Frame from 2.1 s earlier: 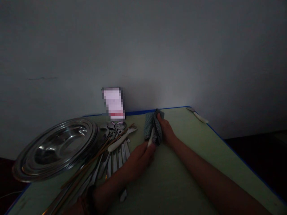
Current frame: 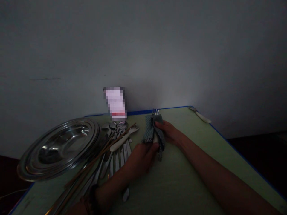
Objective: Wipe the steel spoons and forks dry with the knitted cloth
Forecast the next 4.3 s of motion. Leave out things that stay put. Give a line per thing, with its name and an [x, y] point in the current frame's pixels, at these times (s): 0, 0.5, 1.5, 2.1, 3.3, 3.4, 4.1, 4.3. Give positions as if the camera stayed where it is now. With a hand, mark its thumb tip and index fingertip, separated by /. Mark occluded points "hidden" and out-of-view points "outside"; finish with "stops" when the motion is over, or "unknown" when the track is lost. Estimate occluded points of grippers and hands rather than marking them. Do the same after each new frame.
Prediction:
white-handled steel fork: [156, 128] [156, 126] [123, 138] [139, 138] [144, 136] [144, 137] [142, 136] [142, 135]
grey-green knitted cloth: [153, 130] [156, 132] [153, 157] [173, 156] [174, 147] [174, 146] [174, 150] [172, 150]
left hand: [158, 144]/[155, 159] [159, 144]/[155, 159] [112, 135]/[111, 152] [112, 133]/[117, 145] [129, 132]/[120, 152] [129, 132]/[120, 149] [129, 146]/[131, 137] [126, 144]/[131, 129]
right hand: [154, 123]/[151, 124] [153, 119]/[153, 127] [128, 157]/[136, 156] [154, 160]/[156, 155] [150, 148]/[154, 144] [151, 149]/[155, 145] [147, 147]/[154, 147] [145, 146]/[154, 145]

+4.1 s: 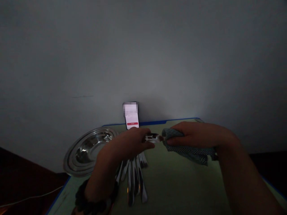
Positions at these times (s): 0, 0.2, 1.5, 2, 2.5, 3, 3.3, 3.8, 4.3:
white-handled steel fork: [162, 139] [163, 138] [158, 139] [156, 138] [160, 141] [162, 142] [161, 142] [162, 136] [161, 136]
grey-green knitted cloth: [186, 148] [185, 147] [179, 151] [178, 151] [180, 152] [176, 151] [177, 152] [176, 136] [181, 148]
left hand: [154, 145]/[153, 140] [153, 143]/[154, 134] [152, 134]/[150, 139] [152, 141]/[152, 140] [157, 144]/[151, 145] [154, 143]/[150, 155] [156, 146]/[149, 157] [150, 131]/[146, 149] [150, 138]/[152, 134]
right hand: [168, 144]/[171, 147] [167, 143]/[171, 145] [164, 150]/[166, 150] [160, 147]/[164, 150] [167, 150]/[168, 152] [169, 153]/[168, 155] [168, 154]/[165, 154] [175, 137]/[173, 143] [168, 147]/[171, 146]

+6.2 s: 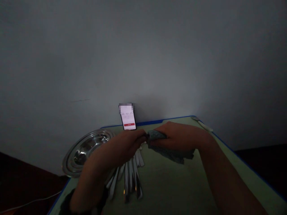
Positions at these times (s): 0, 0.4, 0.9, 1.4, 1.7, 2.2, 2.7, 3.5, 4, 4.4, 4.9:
white-handled steel fork: [150, 136] [146, 131] [148, 131] [144, 124] [140, 117] [136, 123] [142, 124] [138, 125] [133, 128] [136, 132] [141, 139]
grey-green knitted cloth: [168, 146] [173, 138] [160, 139] [170, 137] [159, 135] [168, 104] [166, 108] [164, 118] [159, 119] [160, 132] [167, 149]
left hand: [146, 137]/[149, 143] [133, 131]/[136, 135] [148, 132]/[147, 138] [133, 119]/[133, 123] [138, 113]/[140, 115] [147, 123]/[145, 132] [147, 126]/[147, 137] [144, 127]/[139, 139] [142, 129]/[138, 137] [143, 134]/[141, 139] [147, 144]/[141, 156]
right hand: [153, 143]/[159, 147] [161, 140]/[162, 139] [151, 138]/[154, 141] [155, 136]/[157, 136] [147, 130]/[148, 132] [185, 88]/[166, 91] [180, 90]/[162, 96] [175, 99]/[154, 104] [166, 101]/[148, 109] [155, 115]/[147, 126] [148, 139]/[149, 136]

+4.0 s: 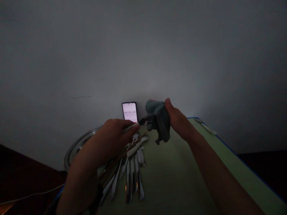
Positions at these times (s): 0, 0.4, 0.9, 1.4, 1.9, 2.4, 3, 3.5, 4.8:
white-handled steel fork: [133, 126] [135, 130] [141, 137] [136, 129] [135, 134] [138, 129] [151, 135] [148, 135] [140, 137]
grey-green knitted cloth: [158, 118] [160, 131] [165, 148] [154, 128] [162, 129] [157, 132] [172, 146] [170, 145] [176, 142]
left hand: [141, 127]/[138, 135] [142, 132]/[141, 137] [146, 142]/[140, 153] [139, 125]/[133, 138] [139, 131]/[136, 142] [143, 127]/[137, 140] [152, 132]/[147, 129] [149, 131]/[144, 132] [145, 135]/[141, 141]
right hand: [166, 100]/[148, 108] [154, 114]/[147, 125] [147, 137]/[149, 134] [150, 138]/[144, 124] [164, 118]/[157, 112] [149, 134]/[144, 137] [154, 139]/[155, 139] [152, 137]/[149, 138] [164, 135]/[161, 136]

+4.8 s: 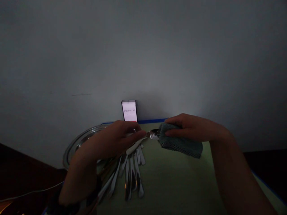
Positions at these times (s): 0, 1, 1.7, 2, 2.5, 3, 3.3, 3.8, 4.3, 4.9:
white-handled steel fork: [141, 136] [141, 130] [148, 125] [152, 133] [154, 143] [155, 143] [160, 139] [160, 138] [161, 141] [161, 142]
grey-green knitted cloth: [178, 141] [158, 131] [155, 148] [173, 148] [178, 156] [177, 155] [179, 152] [180, 151] [180, 153] [176, 153]
left hand: [147, 134]/[142, 140] [144, 133]/[143, 136] [148, 126]/[142, 129] [148, 131]/[143, 136] [152, 142]/[144, 153] [148, 143]/[145, 153] [140, 139]/[139, 147] [145, 138]/[144, 145] [145, 139]/[147, 145] [148, 143]/[149, 149]
right hand: [165, 134]/[162, 135] [160, 123]/[156, 128] [151, 138]/[147, 140] [153, 139]/[153, 141] [153, 148]/[157, 150] [154, 148]/[155, 149] [157, 143]/[161, 145] [157, 143]/[160, 145] [158, 146]/[158, 148] [160, 149]/[159, 149]

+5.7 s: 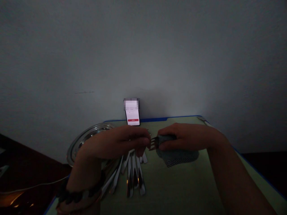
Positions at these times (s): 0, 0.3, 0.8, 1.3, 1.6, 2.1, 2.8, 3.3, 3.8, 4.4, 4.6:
white-handled steel fork: [162, 142] [163, 142] [159, 141] stops
grey-green knitted cloth: [176, 153] [174, 153] [176, 152] [178, 153] [182, 151] [181, 154] stops
left hand: [149, 142]/[149, 152] [150, 143]/[150, 152] [154, 142]/[148, 149] [147, 140]/[144, 147] [142, 140]/[139, 148] [150, 141]/[144, 149] stops
right hand: [161, 149]/[159, 148] [161, 150]/[158, 149] [157, 146]/[159, 146] [158, 148]/[157, 145] [166, 148]/[164, 144] [162, 149]/[161, 147] [161, 149]/[159, 145] stops

